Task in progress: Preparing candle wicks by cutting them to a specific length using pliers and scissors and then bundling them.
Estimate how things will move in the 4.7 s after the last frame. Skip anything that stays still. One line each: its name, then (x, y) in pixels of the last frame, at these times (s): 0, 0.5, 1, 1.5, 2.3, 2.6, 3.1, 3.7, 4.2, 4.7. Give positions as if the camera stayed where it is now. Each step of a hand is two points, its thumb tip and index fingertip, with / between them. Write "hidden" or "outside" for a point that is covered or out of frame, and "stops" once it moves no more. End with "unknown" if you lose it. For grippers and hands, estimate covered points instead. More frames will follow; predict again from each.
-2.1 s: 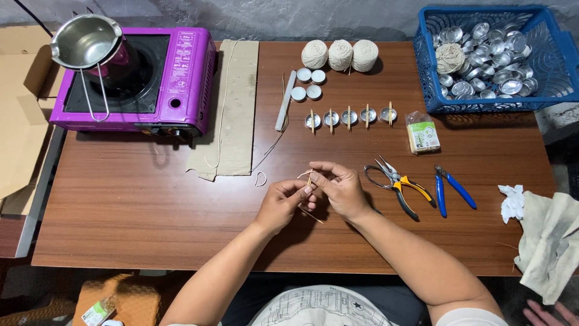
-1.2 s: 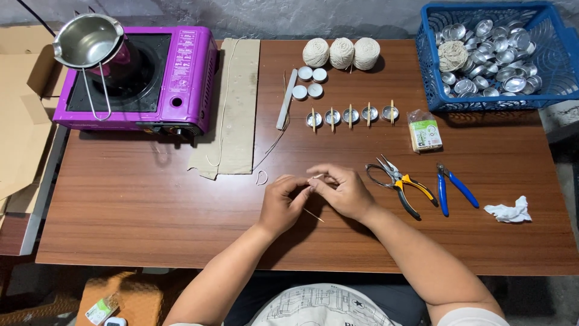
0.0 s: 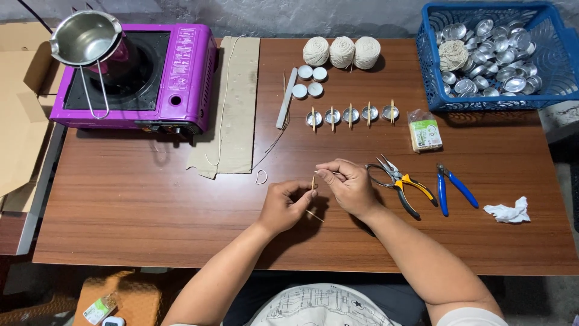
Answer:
short white wick piece: (325, 172) (323, 174) (324, 175) (323, 173) (323, 173) (319, 169) (314, 173) (310, 178) stops

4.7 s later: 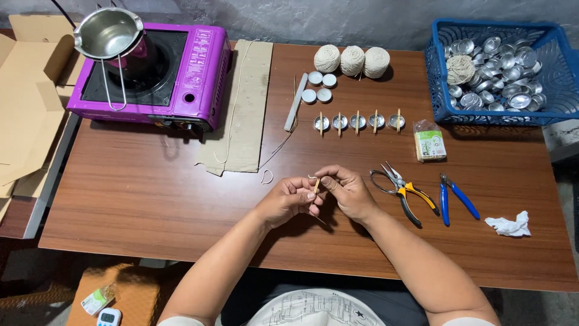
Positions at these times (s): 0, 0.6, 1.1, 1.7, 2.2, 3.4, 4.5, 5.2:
left hand: (316, 195)/(318, 190) (316, 196)/(317, 192) (317, 196)/(317, 191) (315, 195)/(316, 189) (315, 192)/(316, 188) (317, 189)/(318, 184) (313, 185)/(310, 177) (313, 185)/(307, 180)
right hand: (323, 177)/(316, 172) (324, 176)/(319, 173) (323, 177)/(318, 174) (324, 178)/(318, 172) (318, 181)/(309, 183) (317, 182)/(313, 173) (318, 181)/(312, 181) (321, 184)/(315, 182)

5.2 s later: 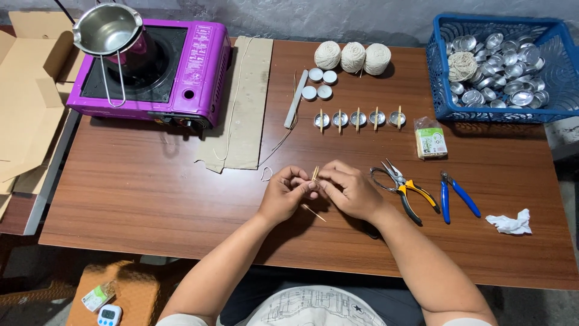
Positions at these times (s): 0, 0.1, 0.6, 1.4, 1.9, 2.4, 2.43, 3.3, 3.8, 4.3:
pair of wooden toothpicks: (314, 176) (314, 176) (316, 180) (321, 184) stops
left hand: (313, 182)/(308, 177) (312, 182)/(307, 177) (316, 187)/(311, 181) (319, 189)/(321, 189) (319, 189)/(321, 188) (319, 187)/(321, 186) (319, 187)/(321, 186) (317, 190)/(320, 192) (319, 192)/(323, 195) (318, 186)/(323, 191)

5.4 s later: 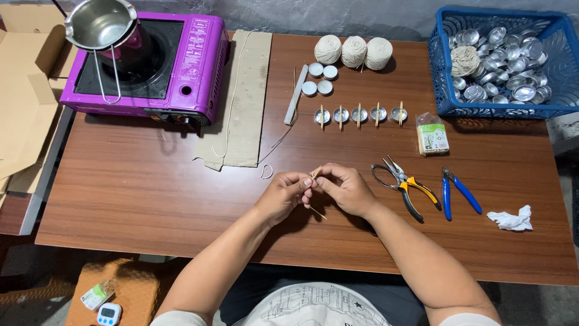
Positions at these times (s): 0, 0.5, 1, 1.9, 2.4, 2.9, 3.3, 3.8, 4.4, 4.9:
pair of wooden toothpicks: (314, 175) (315, 175) (319, 179) (317, 177) (324, 182) (326, 193) (327, 194) (331, 192) (326, 188) (327, 188)
short white wick piece: (312, 177) (314, 176) (316, 180) (315, 179) (322, 185) (325, 191) (327, 196) (327, 195) (324, 189) (324, 191)
coil of thin wire: (385, 176) (385, 176) (385, 176) (348, 190) (332, 190) (328, 215) (328, 208) (330, 204) stops
left hand: (313, 178)/(316, 183) (313, 179)/(316, 184) (314, 186)/(319, 191) (315, 181)/(319, 187) (320, 186)/(325, 189) (324, 194)/(326, 199) (326, 195)/(327, 201) (325, 197)/(327, 201) (323, 191)/(326, 193) (323, 191)/(328, 184)
right hand: (315, 180)/(309, 178) (318, 180)/(314, 177) (492, 152)/(490, 140) (352, 164)/(343, 163) (337, 178)/(332, 166) (332, 191)/(319, 185) (333, 192)/(321, 188) (330, 195)/(323, 193) (329, 187)/(327, 192) (331, 189)/(329, 192)

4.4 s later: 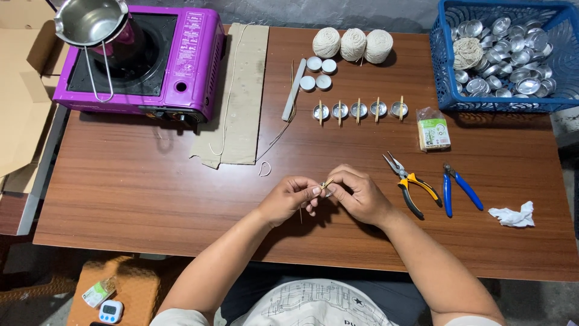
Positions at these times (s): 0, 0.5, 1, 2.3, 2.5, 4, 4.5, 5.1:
coil of thin wire: (332, 198) (332, 201) (333, 200) (331, 178) (334, 175) (345, 166) (340, 168) (335, 173)
left hand: (322, 189)/(325, 190) (322, 188)/(328, 182) (321, 189)/(327, 183) (313, 180)/(321, 176) stops

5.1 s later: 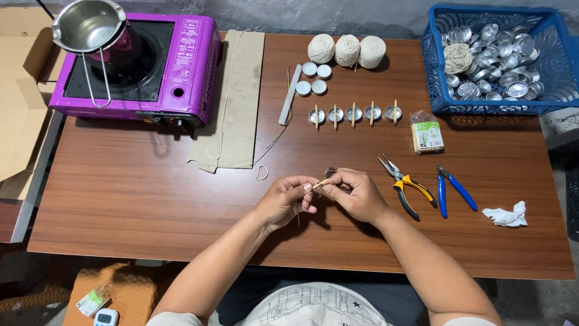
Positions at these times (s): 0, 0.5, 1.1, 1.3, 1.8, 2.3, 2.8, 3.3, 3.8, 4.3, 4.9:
pair of wooden toothpicks: (319, 184) (322, 193) (322, 188) (321, 188) (324, 187) (327, 193) (317, 201) (322, 195) (324, 200) (321, 197) (320, 198)
short white wick piece: (319, 190) (321, 198) (321, 194) (320, 194) (322, 192) (326, 196) (314, 201) (320, 189) (319, 185) stops
coil of thin wire: (331, 176) (332, 175) (336, 204) (335, 202) (337, 207) (339, 206) hidden hidden hidden hidden (339, 215)
left hand: (312, 185)/(317, 182) (316, 193)/(321, 190) (315, 190)/(320, 187) (314, 189)/(320, 186) (318, 190)/(322, 187) (321, 194)/(325, 194) (311, 184)/(309, 179) (323, 219)/(328, 207) (323, 200)/(323, 197) (323, 205)/(322, 188) (314, 194)/(320, 197)
right hand: (323, 188)/(324, 188) (324, 188)/(321, 189) (322, 190)/(321, 187) (322, 189)/(322, 188) (324, 188)/(324, 188) (328, 194)/(330, 198) (318, 204)/(321, 206) (322, 191)/(325, 196) (325, 191)/(327, 194) (320, 195)/(322, 196) (324, 196)/(325, 200)

